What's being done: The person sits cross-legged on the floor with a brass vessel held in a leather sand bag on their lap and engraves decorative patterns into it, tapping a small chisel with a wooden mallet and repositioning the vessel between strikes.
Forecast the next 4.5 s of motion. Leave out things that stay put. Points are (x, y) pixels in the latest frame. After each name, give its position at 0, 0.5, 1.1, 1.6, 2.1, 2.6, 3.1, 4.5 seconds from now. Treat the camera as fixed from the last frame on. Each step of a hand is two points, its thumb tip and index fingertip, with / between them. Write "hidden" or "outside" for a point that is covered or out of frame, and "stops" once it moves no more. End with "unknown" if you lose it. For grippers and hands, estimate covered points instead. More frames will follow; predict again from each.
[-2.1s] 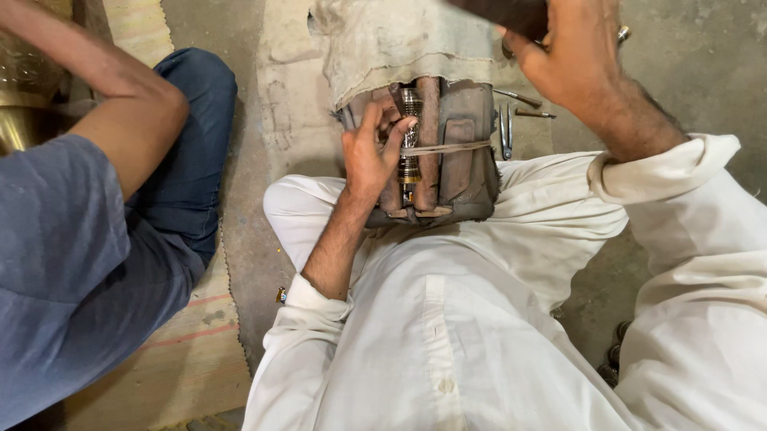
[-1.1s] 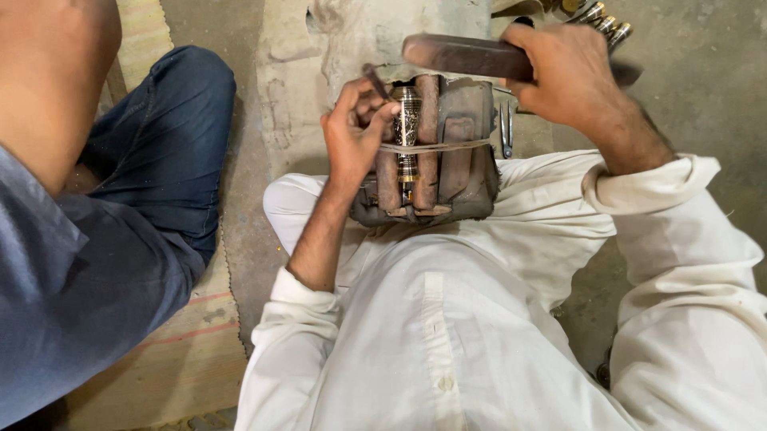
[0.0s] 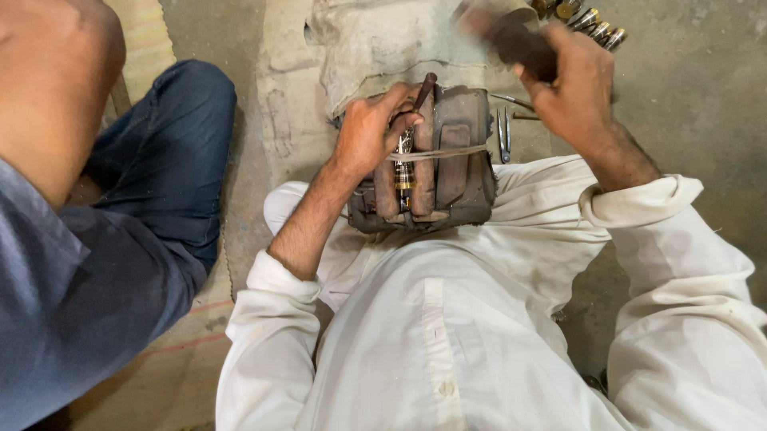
dark wooden mallet stick: (533, 50) (555, 35) (538, 57) (555, 49) (542, 93) (515, 82) (524, 37) (532, 17)
small engraving chisel: (423, 96) (427, 96) (428, 96) (430, 98) (428, 98) (400, 100) (402, 100) (412, 93)
left hand: (422, 117)/(417, 89) (422, 117)/(421, 88) (425, 117)/(425, 87) (424, 117)/(424, 90) (417, 112)/(418, 83) (409, 112)/(395, 91) (410, 110)/(394, 96) (410, 111)/(404, 85)
right hand: (529, 75)/(533, 49) (528, 74)/(540, 52) (536, 79)/(544, 56) (538, 83)/(548, 62) (537, 104)/(534, 82) (503, 97)/(509, 76) (515, 49)/(497, 27) (534, 41)/(528, 17)

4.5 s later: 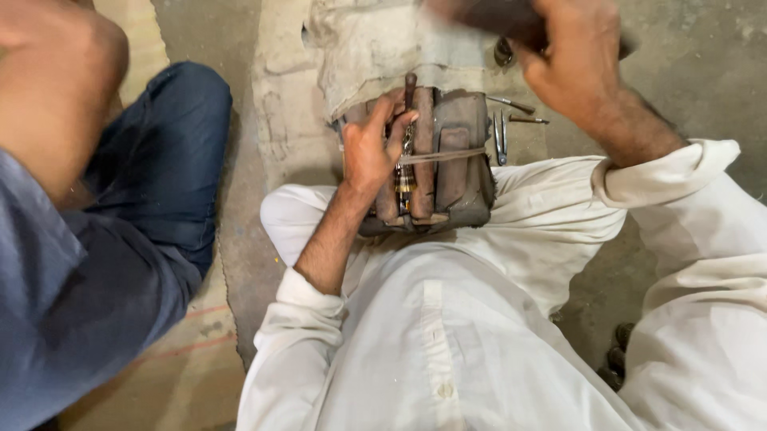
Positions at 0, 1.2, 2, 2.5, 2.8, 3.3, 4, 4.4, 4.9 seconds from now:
dark wooden mallet stick: (527, 22) (529, 46) (536, 43) (540, 48) (525, 34) (521, 46) (477, 174) stops
left hand: (407, 113)/(400, 88) (404, 116)/(394, 90) (402, 116)/(399, 88) (406, 119)/(402, 91) (407, 120)/(404, 91) (400, 118)/(395, 94) (524, 367)/(534, 375) (550, 373)/(553, 376) (361, 178)/(337, 145)
right hand: (529, 45)/(524, 21) (515, 56)/(509, 29) (523, 51)/(517, 26) (530, 59)/(522, 39) (527, 54)/(526, 35) (515, 74)/(520, 51) (457, 191)/(461, 180) stops

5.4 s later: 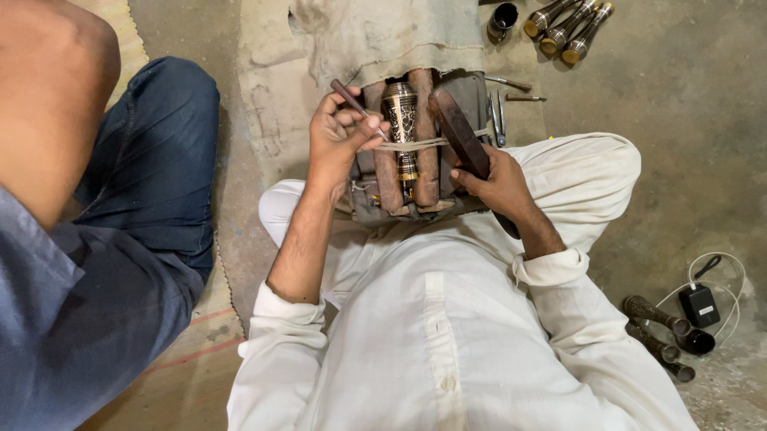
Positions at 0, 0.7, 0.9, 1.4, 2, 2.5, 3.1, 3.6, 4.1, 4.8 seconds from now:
dark wooden mallet stick: (472, 156) (495, 128) (517, 82) (534, 72) (549, 73) (529, 81) (535, 59) (530, 37) (530, 49) (537, 58)
small engraving chisel: (357, 107) (409, 106) (408, 102) stops
left hand: (373, 116)/(360, 94) (408, 122)/(405, 91) (406, 121)/(403, 89) (411, 119)/(405, 88) (409, 118)/(408, 89) (407, 120)/(401, 89) (410, 118)/(402, 84) (408, 118)/(402, 87) (402, 118)/(402, 91) (411, 119)/(404, 88)
right hand: (454, 174)/(463, 166) (484, 162)/(483, 133) (498, 110)/(513, 96) (531, 85)/(521, 49) (548, 86)/(535, 55) (517, 101)/(528, 79) (529, 70)/(521, 38) (528, 69)/(534, 43) (534, 73)/(535, 44) (536, 74)/(539, 49)

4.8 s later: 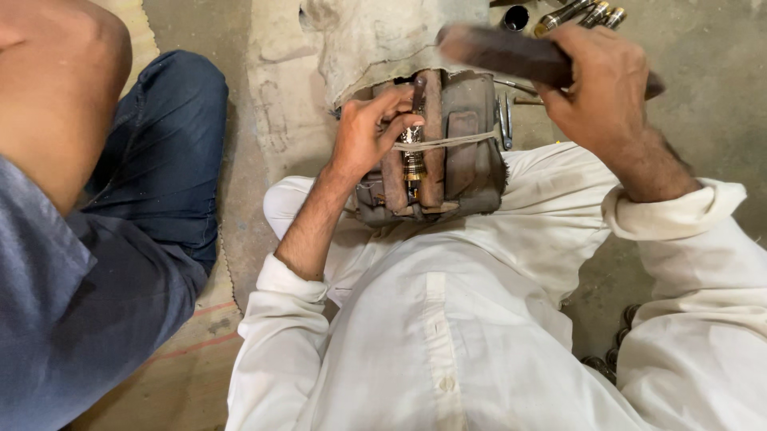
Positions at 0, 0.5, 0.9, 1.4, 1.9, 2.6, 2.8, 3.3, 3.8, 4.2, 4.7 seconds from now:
dark wooden mallet stick: (546, 62) (541, 38) (549, 56) (544, 51) (559, 66) (563, 79) (559, 81) (558, 96) (508, 159) (511, 125) (511, 49)
small engraving chisel: (418, 98) (418, 97) (418, 98) (421, 102) (421, 103) (421, 108) (423, 109) (404, 102) (398, 95) (406, 92) (400, 91)
left hand: (418, 120)/(412, 89) (417, 118)/(413, 87) (413, 118)/(413, 89) (410, 119)/(413, 92) (407, 117)/(412, 90) (403, 117)/(416, 95) (400, 121)/(416, 96) (393, 113)/(405, 93) (406, 112)/(397, 88) (413, 111)/(403, 82) (403, 111)/(393, 83)
right hand: (546, 78)/(549, 53) (546, 67)/(548, 43) (548, 74)/(544, 45) (548, 72)/(551, 49) (553, 76)/(545, 54) (554, 91)/(547, 68) (556, 93)/(549, 67) (549, 106)/(548, 80) (495, 169)/(487, 159) (495, 155)/(490, 131) (508, 61)/(511, 44)

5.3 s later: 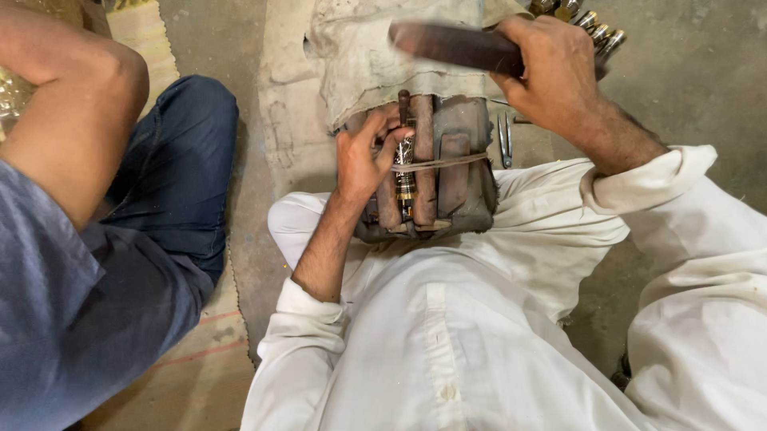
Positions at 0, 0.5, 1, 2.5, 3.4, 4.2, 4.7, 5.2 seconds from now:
dark wooden mallet stick: (494, 53) (512, 59) (537, 63) (511, 54) (513, 119) (535, 139) (538, 135) (553, 134)
small engraving chisel: (404, 110) (409, 111) (406, 112) (410, 116) (365, 98) (431, 129) stops
left hand: (404, 128)/(399, 102) (408, 129)/(399, 104) (406, 131)/(396, 106) (412, 134)/(402, 107) (387, 121)/(376, 103) (421, 142)/(426, 122) (409, 140)/(426, 124) (404, 138)/(429, 122)
right hand: (501, 71)/(505, 53) (514, 75)/(514, 55) (535, 74)/(521, 55) (504, 75)/(518, 57) (504, 146)/(511, 126) (514, 148)/(538, 131) (539, 147)/(539, 115) (544, 147)/(562, 123)

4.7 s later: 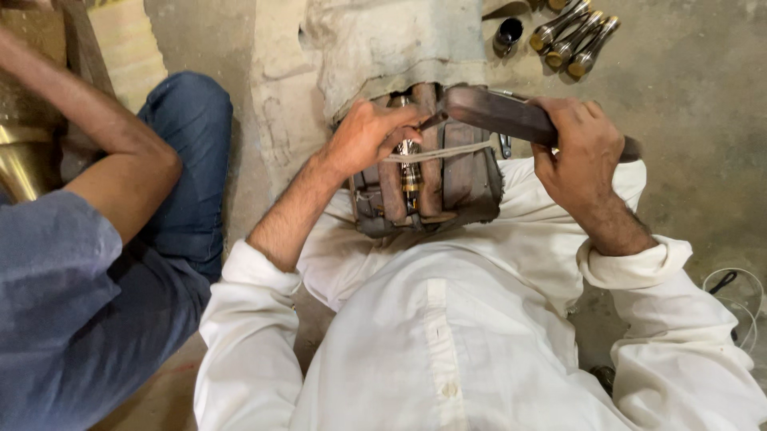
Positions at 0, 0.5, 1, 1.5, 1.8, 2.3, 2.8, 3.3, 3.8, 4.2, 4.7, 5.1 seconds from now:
dark wooden mallet stick: (537, 123) (552, 122) (576, 108) (512, 136) (526, 126) (515, 137) (519, 130) (553, 113) (529, 149) (490, 171) (472, 165) (471, 164)
small engraving chisel: (429, 123) (431, 125) (430, 120) (444, 106) (446, 109) (443, 109) (444, 111) (444, 113) (432, 110) (361, 127) (373, 163) (370, 154)
grey cord band: (433, 154) (433, 154) (433, 154) (433, 154) (433, 154) (433, 154) (433, 154) (433, 154) (433, 154) (433, 154) (420, 166) (419, 168)
left hand: (406, 134)/(424, 116) (401, 131)/(427, 114) (415, 134)/(423, 112) (430, 128)/(439, 96) (428, 128)/(439, 101) (421, 127)/(435, 101) (414, 131)/(435, 106) (415, 131)/(436, 105) (418, 127)/(428, 103) (375, 144)/(365, 125) (377, 183)/(368, 164) (376, 173)/(365, 154)
right hand: (538, 136)/(537, 104) (543, 135)/(561, 111) (548, 128)/(577, 101) (500, 166)/(514, 147) (504, 148)/(524, 140) (509, 153)/(518, 131) (504, 145)/(525, 129) (517, 141)/(537, 123) (526, 163)/(531, 136) (470, 186)/(473, 169) (452, 179)/(462, 165) (453, 179)/(464, 167)

